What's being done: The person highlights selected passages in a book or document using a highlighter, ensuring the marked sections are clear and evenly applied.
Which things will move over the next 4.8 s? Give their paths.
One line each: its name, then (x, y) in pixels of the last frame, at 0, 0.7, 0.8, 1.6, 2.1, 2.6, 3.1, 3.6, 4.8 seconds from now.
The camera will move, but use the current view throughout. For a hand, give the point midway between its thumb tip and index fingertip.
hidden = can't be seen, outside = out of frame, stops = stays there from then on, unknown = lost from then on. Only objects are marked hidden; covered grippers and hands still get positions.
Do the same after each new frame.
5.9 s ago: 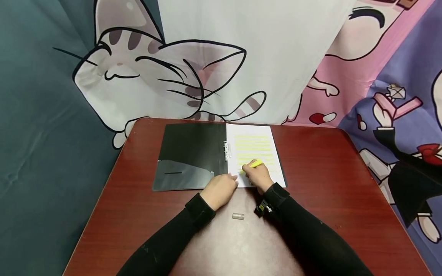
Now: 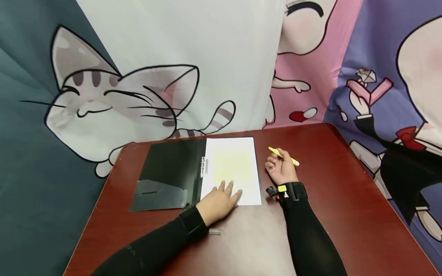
yellow highlighter: (284, 156) (283, 157) (284, 157) (281, 156) (279, 157) (278, 156) (278, 156) (254, 156) (229, 173)
white top sheet with highlighted text: (231, 169) (230, 164) (228, 156) (185, 168) stops
left hand: (234, 199) (225, 187) (218, 180) (172, 200) (210, 199) (213, 197) (212, 198) (213, 199) (209, 197)

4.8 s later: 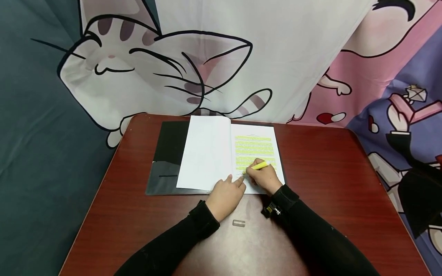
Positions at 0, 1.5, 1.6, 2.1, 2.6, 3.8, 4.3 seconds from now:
yellow highlighter: (258, 166) (260, 167) (261, 167) (264, 166) (265, 166) (267, 166) (269, 166)
right hand: (245, 171) (248, 172) (248, 172) (251, 172) (252, 172) (255, 171) (255, 171)

